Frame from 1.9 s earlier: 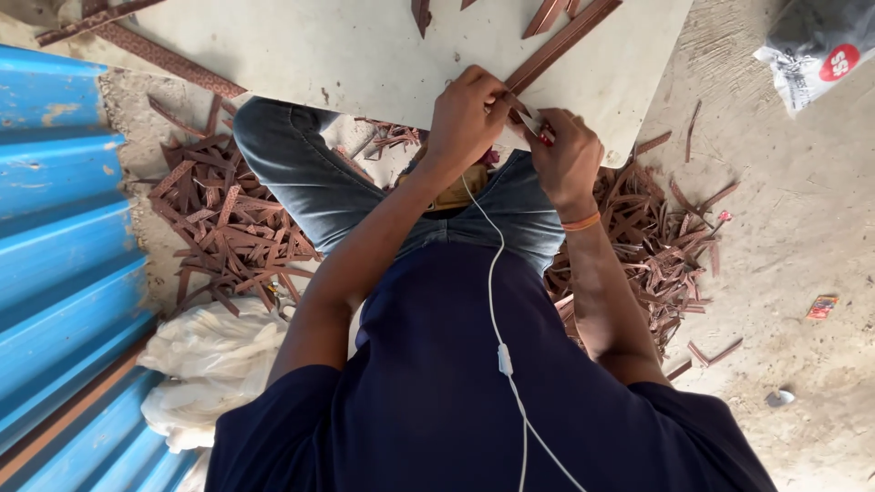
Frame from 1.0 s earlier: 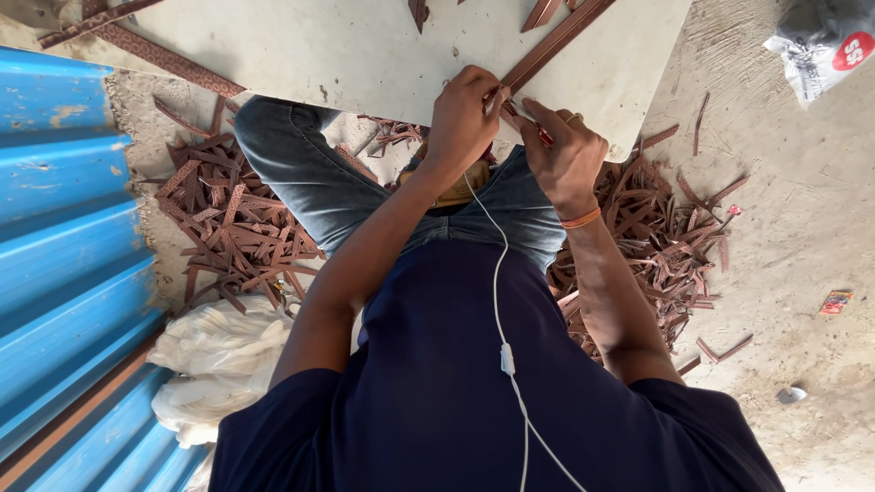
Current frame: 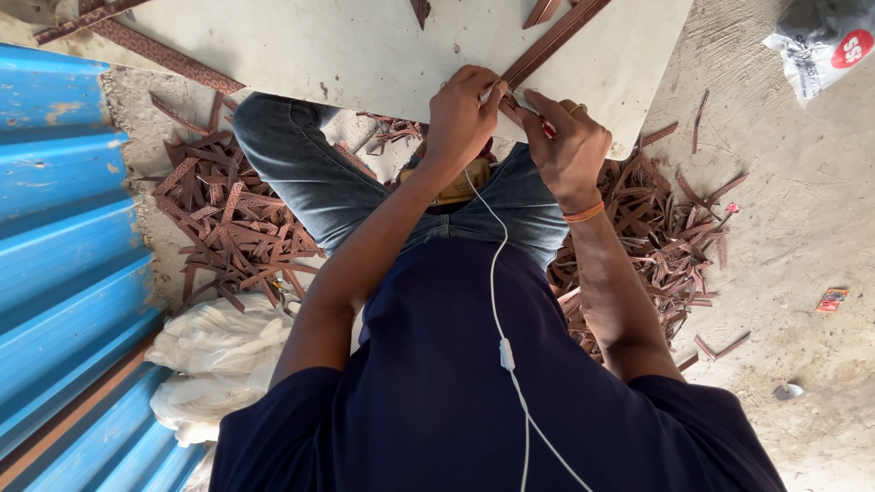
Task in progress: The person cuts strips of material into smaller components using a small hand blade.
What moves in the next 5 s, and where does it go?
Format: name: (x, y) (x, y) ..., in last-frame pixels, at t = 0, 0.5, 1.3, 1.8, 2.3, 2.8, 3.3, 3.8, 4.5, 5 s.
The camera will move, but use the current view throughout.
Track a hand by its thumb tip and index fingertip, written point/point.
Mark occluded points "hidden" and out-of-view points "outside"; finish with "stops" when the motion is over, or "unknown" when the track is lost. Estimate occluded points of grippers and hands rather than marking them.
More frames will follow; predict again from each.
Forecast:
red-handled thread snips: (539, 119) (539, 115) (537, 112) (527, 132) (529, 106) (542, 102) (518, 107) (512, 102) (511, 99) (515, 92)
V-shaped brown strap: (529, 63) (530, 62) (533, 64) (511, 74) (498, 50) (499, 57) stops
thin brown strip: hidden hidden (467, 81) (466, 91) (466, 100) (465, 109) hidden hidden hidden hidden
left hand: (504, 86)/(500, 86) (504, 87)/(500, 88) (503, 101)/(496, 96) (492, 129)/(490, 112) (504, 94)/(490, 81) (482, 89)/(478, 89) (484, 90)/(481, 92) (484, 89)/(479, 91) stops
right hand: (532, 108)/(532, 93) (532, 101)/(531, 94) (526, 98)/(526, 93) (538, 129)/(535, 118) (535, 107)/(538, 92) (525, 97)/(541, 94) (520, 103)/(515, 89) (504, 104)/(505, 91) (507, 96)/(505, 85) (511, 86)/(509, 83)

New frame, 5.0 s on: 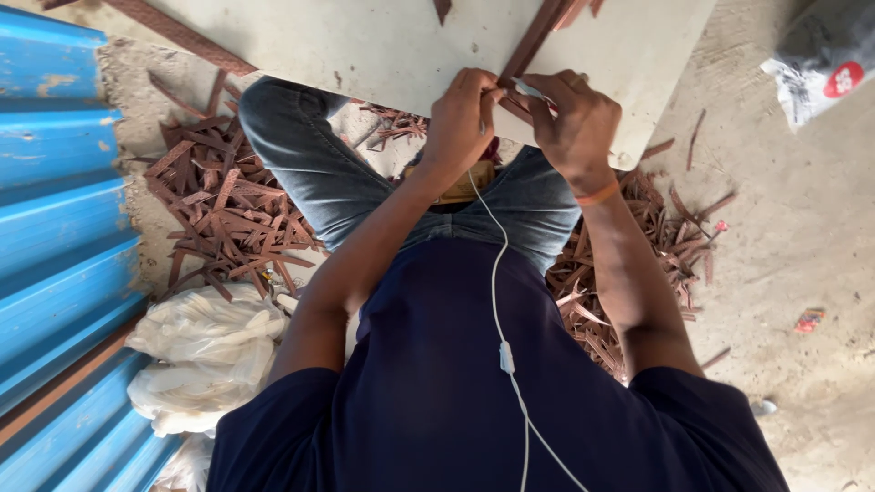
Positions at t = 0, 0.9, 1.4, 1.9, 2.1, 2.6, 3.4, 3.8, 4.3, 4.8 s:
red-handled thread snips: (533, 93) (528, 105) (530, 105) (528, 105) (524, 104) (523, 104) (524, 105) (523, 101) (520, 98) (520, 106)
thin brown strip: hidden (488, 113) (478, 111) (474, 112) (476, 115) (472, 112) (466, 107) stops
left hand: (497, 90)/(491, 87) (495, 91)/(493, 90) (488, 91)/(489, 89) (481, 92)/(481, 90) (482, 95)/(482, 90) (476, 85)/(479, 91) stops
right hand: (530, 86)/(528, 83) (519, 102)/(526, 98) (521, 98)/(529, 92) (517, 99)/(525, 93) (515, 99)/(522, 95) (512, 96)/(519, 93) (515, 98)/(520, 97) (509, 97)/(520, 89) (513, 92)/(527, 98) (506, 103)/(524, 99)

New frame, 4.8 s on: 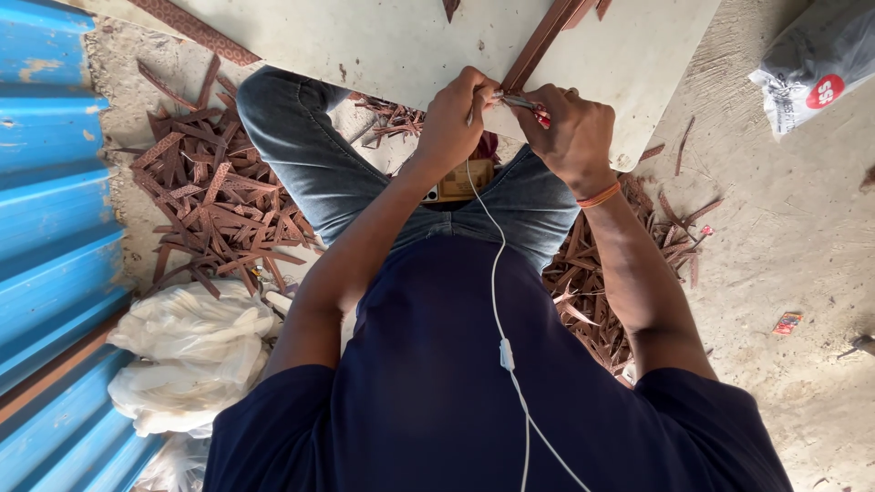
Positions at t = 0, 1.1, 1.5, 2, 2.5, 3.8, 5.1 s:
red-handled thread snips: (528, 107) (527, 108) (526, 106) (521, 117) (544, 158) (564, 114) (535, 138)
V-shaped brown strap: (522, 67) (520, 62) (520, 63) (520, 69) (517, 99) hidden hidden
thin brown strip: (472, 108) (463, 109) (463, 104) (457, 108) (326, 80) hidden hidden
left hand: (486, 87)/(486, 88) (479, 86)/(483, 86) (479, 82)/(482, 89) (475, 90)/(478, 96) (298, 89)/(310, 89) outside (503, 103)/(494, 106)
right hand: (514, 104)/(532, 100) (514, 107)/(530, 97) (512, 104)/(525, 97) (512, 114)/(535, 102) (540, 150)/(530, 154) (541, 101)/(535, 99) (543, 129)/(532, 107)

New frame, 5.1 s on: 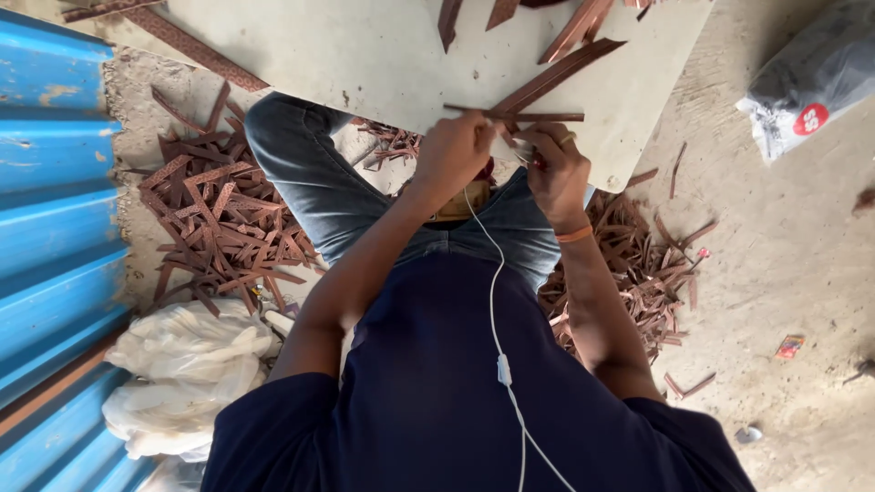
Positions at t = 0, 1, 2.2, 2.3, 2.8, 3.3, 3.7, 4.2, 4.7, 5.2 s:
red-handled thread snips: (530, 159) (558, 129) (539, 139) (537, 136) stops
thin brown strip: (514, 115) hidden (493, 129) (491, 128) (488, 129) (486, 132) (485, 130) (481, 125) (485, 137) (482, 134)
left hand: (500, 126)/(492, 129) (509, 134)/(507, 115) (504, 115)/(503, 115) stops
right hand: (537, 151)/(527, 130) (548, 122)/(552, 123) (526, 130)/(533, 117) (528, 130)/(532, 117) (532, 130)/(531, 120) (530, 127)/(532, 121) (526, 129)/(530, 120) (525, 127)/(530, 123) (523, 127)/(531, 122) (530, 125)/(533, 122)

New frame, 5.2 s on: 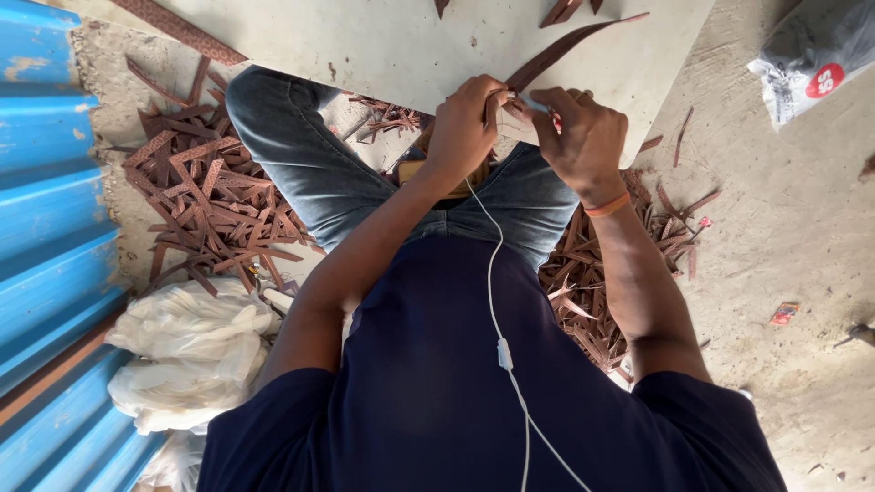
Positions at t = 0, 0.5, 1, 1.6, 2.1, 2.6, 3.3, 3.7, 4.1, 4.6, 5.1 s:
red-handled thread snips: (540, 109) (530, 102) (537, 107) (533, 109) (536, 107) (532, 100) (529, 101) (526, 104) (531, 104) (525, 96) (523, 101)
thin brown strip: (484, 112) (487, 115) (489, 118) (480, 104) (480, 112) (476, 120) (474, 108) (485, 120) (468, 97) (463, 112) (461, 103)
left hand: (500, 94)/(501, 91) (496, 85)/(499, 89) (499, 99)/(503, 92) (489, 85)/(493, 93) (491, 93)/(491, 88) (489, 101)/(491, 91) (483, 92)/(486, 89) (489, 99)/(487, 90) (479, 77)/(485, 86) (479, 92)/(483, 90) (477, 84)/(480, 89)
right hand: (536, 102)/(539, 99) (534, 101)/(535, 102) (527, 100)/(534, 95) (525, 104)/(531, 97) (533, 104)/(536, 97) (529, 94)/(536, 96) (522, 94)/(533, 97) (514, 104)/(534, 104) (521, 99)/(537, 103) (520, 93)/(533, 95) (515, 102)/(532, 97)

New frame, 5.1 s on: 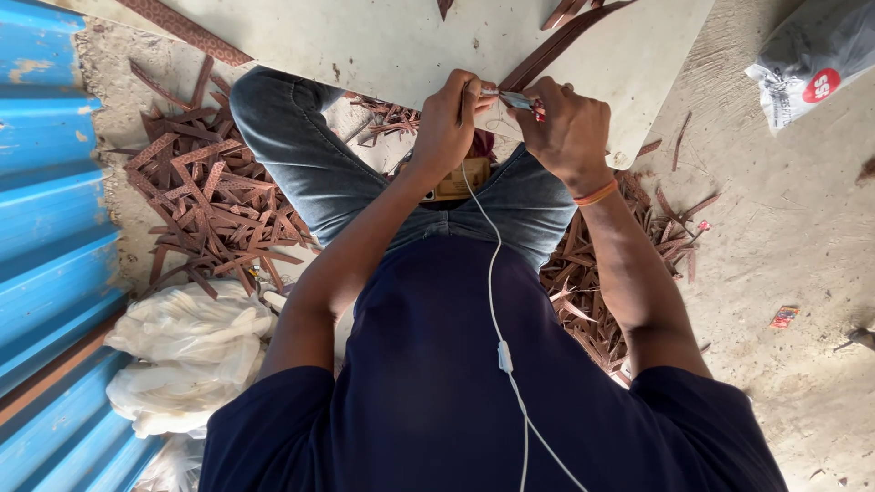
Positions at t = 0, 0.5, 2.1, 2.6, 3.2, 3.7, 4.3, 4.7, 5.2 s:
red-handled thread snips: (524, 102) (541, 102) (569, 135) (540, 133) (535, 133) (527, 135) (550, 90) (557, 87) (546, 120)
V-shaped brown strap: hidden hidden hidden (490, 86) (482, 73) (504, 63) (525, 46) (518, 57) (517, 60)
thin brown strip: hidden hidden hidden (507, 95) (520, 79) (529, 87) (548, 51) (544, 55) hidden
right hand: (516, 104)/(532, 99) (524, 100)/(541, 94) (553, 115)/(550, 118) (518, 139)/(509, 130) (525, 126)/(526, 116) (508, 134)/(519, 118) (530, 79)/(540, 80) (537, 84)/(537, 88) (523, 111)/(534, 98)

